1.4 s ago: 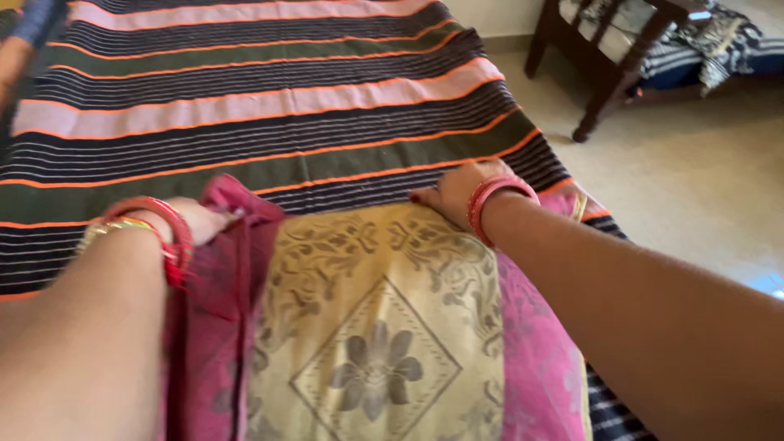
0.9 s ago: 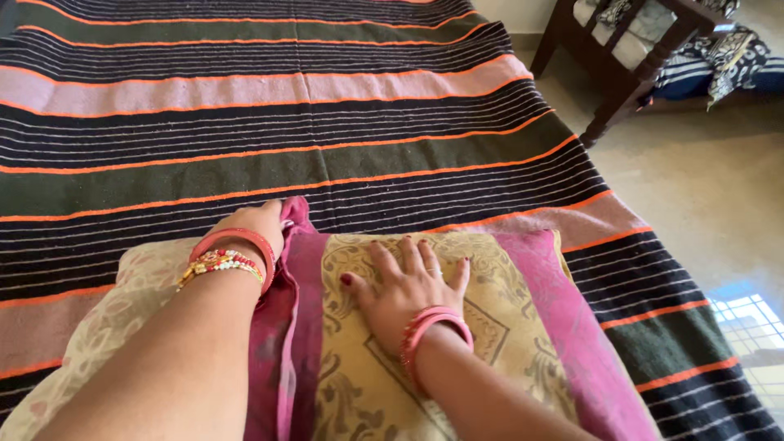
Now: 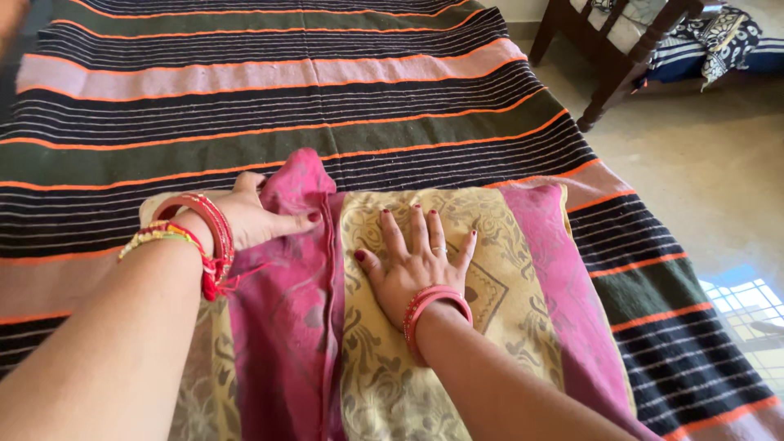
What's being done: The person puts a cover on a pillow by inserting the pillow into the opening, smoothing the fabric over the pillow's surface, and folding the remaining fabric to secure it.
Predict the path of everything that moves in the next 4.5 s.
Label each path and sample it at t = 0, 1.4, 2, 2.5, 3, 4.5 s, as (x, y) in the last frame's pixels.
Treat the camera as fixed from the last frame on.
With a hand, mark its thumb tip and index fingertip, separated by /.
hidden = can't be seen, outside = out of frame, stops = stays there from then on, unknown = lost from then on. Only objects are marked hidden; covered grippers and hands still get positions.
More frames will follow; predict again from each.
pink and gold pillow cover: (423, 325) (305, 272) (313, 274) (334, 235) (348, 272) (432, 296)
cream floral pillow: (196, 367) (125, 220) hidden hidden hidden hidden
left hand: (318, 221)/(260, 190) (463, 290)/(464, 242) (487, 306)/(477, 244) (481, 263)/(462, 206) (516, 284)/(512, 255) (502, 204)/(470, 213)
right hand: (360, 252)/(388, 210) (527, 277)/(516, 308) (524, 306)/(520, 315) (513, 326)/(504, 326) (534, 327)/(529, 334) (531, 272)/(520, 266)

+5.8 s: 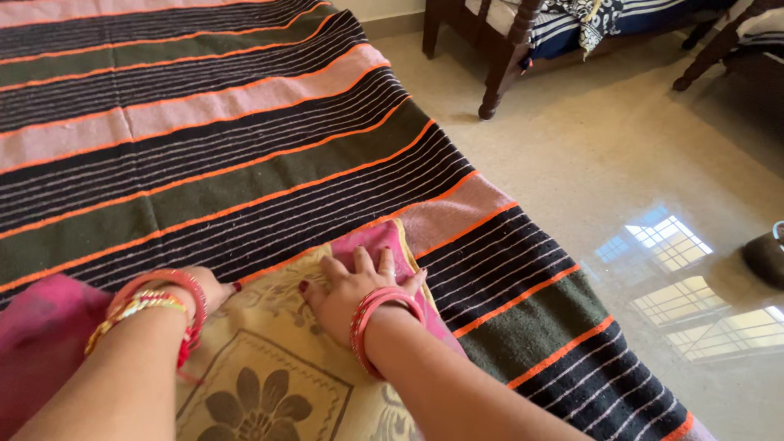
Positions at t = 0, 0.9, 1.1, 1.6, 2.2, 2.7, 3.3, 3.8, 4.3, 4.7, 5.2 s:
pink and gold pillow cover: (251, 374) (213, 404) (245, 401) (252, 411) (242, 436) outside (282, 395) (280, 392) (256, 423) (219, 413) (279, 422)
left hand: (234, 284)/(212, 300) (179, 279)/(173, 274) (224, 289)/(219, 284) (132, 371)/(104, 335) (127, 365)/(97, 330) outside/(81, 436) outside (64, 440)/(104, 430) outside/(77, 389) outside (85, 377)/(44, 372)
right hand: (302, 283)/(322, 252) (297, 281)/(328, 246) (301, 287)/(323, 258) (253, 347)/(293, 288) (249, 350)/(290, 295) (251, 351)/(293, 297) outside/(108, 373) outside/(112, 361) outside/(36, 404) outside/(44, 380) outside/(117, 354)

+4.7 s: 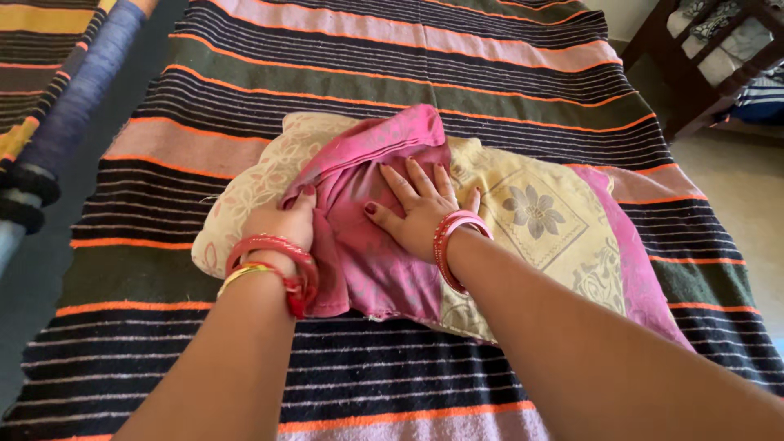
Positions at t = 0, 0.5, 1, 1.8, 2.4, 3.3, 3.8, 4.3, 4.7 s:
pink and gold pillow cover: (478, 233) (518, 256) (517, 266) (493, 279) (517, 289) (530, 334) (552, 353) (583, 316) (606, 194)
cream floral pillow: (263, 190) (263, 190) (263, 190) (320, 184) (330, 83) (313, 160) (333, 255) hidden hidden
left hand: (311, 191)/(298, 206) (398, 177)/(361, 168) (382, 218)/(379, 205) (400, 142)/(388, 173) (424, 157)/(398, 180) (357, 209)/(366, 198) (331, 225)/(265, 203) (392, 82)/(326, 70) outside
right hand: (366, 210)/(384, 166) (382, 219)/(399, 177) (430, 201)/(432, 182) (429, 197)/(450, 215) (477, 194)/(477, 193) (445, 252)/(473, 192) (431, 279)/(433, 206) (557, 96)/(540, 98) outside

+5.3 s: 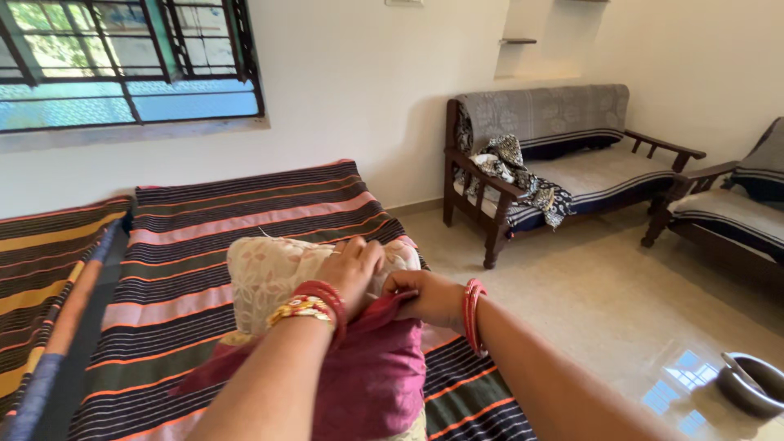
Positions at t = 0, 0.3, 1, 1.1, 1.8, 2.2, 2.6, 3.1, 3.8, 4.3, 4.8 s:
pink and gold pillow cover: (368, 386) (368, 382) (384, 387) (388, 389) (388, 386) (391, 389) (379, 393) (393, 392) (366, 392) (367, 379) (373, 383)
cream floral pillow: (300, 276) (335, 268) (332, 274) (331, 273) (284, 291) (272, 292) (258, 295) (281, 296) (242, 288) (244, 276) (287, 282)
left hand: (367, 273)/(377, 262) (347, 321)/(354, 322) (394, 309)/(393, 299) (394, 313)/(397, 300) (400, 295)/(397, 288) (384, 290)/(384, 290) (382, 306)/(389, 295) (405, 294)/(410, 287) (388, 301)/(381, 278) (368, 301)/(371, 292) (365, 297)/(357, 283)
right hand: (395, 319)/(386, 305) (402, 320)/(394, 310) (426, 292)/(424, 283) (423, 272)/(439, 225) (413, 303)/(397, 301) (406, 304)/(397, 288) (409, 299)/(403, 295) (412, 307)/(414, 292) (398, 298)/(389, 304) (392, 273)/(384, 285) (397, 287)/(404, 284)

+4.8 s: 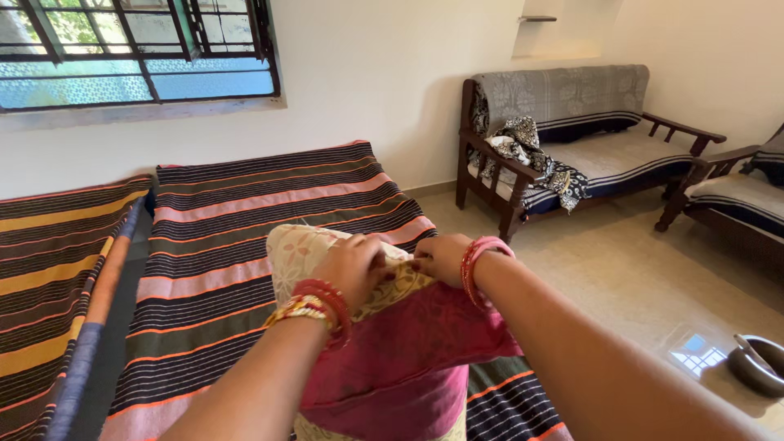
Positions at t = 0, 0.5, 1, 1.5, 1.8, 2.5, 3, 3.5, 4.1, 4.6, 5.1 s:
pink and gold pillow cover: (392, 355) (390, 355) (382, 356) (402, 365) (389, 365) (408, 359) (397, 368) (395, 370) (423, 365) (531, 372) (551, 371)
cream floral pillow: (306, 255) (329, 246) (293, 236) (291, 257) (307, 253) (345, 243) (333, 252) hidden hidden hidden hidden
left hand: (386, 271)/(378, 257) (373, 282)/(368, 273) (346, 256)/(344, 247) (372, 263)/(373, 255) (357, 253)/(359, 248) (353, 287)/(357, 271) (367, 302)/(360, 274) (342, 266)/(337, 264) (365, 274)/(379, 269) (477, 262)/(472, 252) (502, 253)/(508, 257)
right hand: (416, 262)/(422, 259) (409, 269)/(415, 257) (408, 271)/(400, 267) (426, 260)/(417, 249) (393, 268)/(378, 263) (425, 250)/(414, 240) (353, 246)/(331, 231) (369, 281)/(356, 276) (401, 263)/(406, 266) (505, 245)/(500, 244) (520, 263)/(507, 244)

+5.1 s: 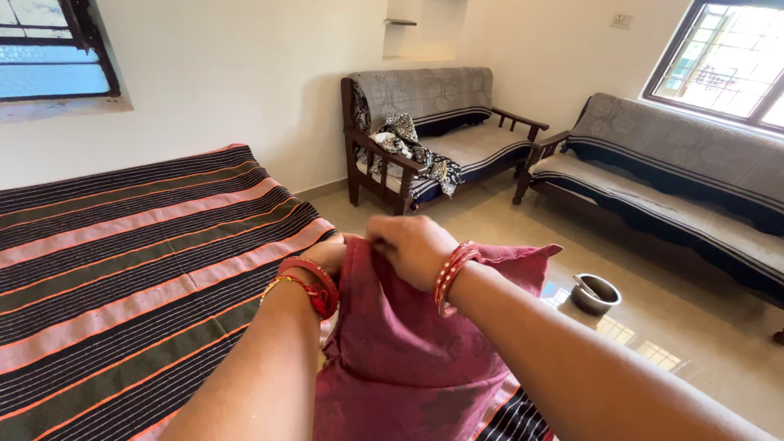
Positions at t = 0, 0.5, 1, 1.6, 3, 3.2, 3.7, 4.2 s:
pink and gold pillow cover: (423, 349) (418, 339) (419, 350) (435, 347) (398, 350) (391, 348) (336, 346) (304, 328)
left hand: (372, 250)/(378, 253) (373, 250)/(387, 235) (358, 272)/(361, 277) (384, 285)/(373, 290) (345, 217)/(370, 229) (351, 250)/(342, 246) (230, 232)/(225, 241) (166, 219)/(160, 231)
right hand: (382, 258)/(369, 242) (416, 199)/(410, 198) (396, 252)/(391, 246) (456, 276)/(450, 241) (396, 277)/(405, 240) (377, 266)/(397, 247) (428, 298)/(444, 287) (412, 215)/(426, 215)

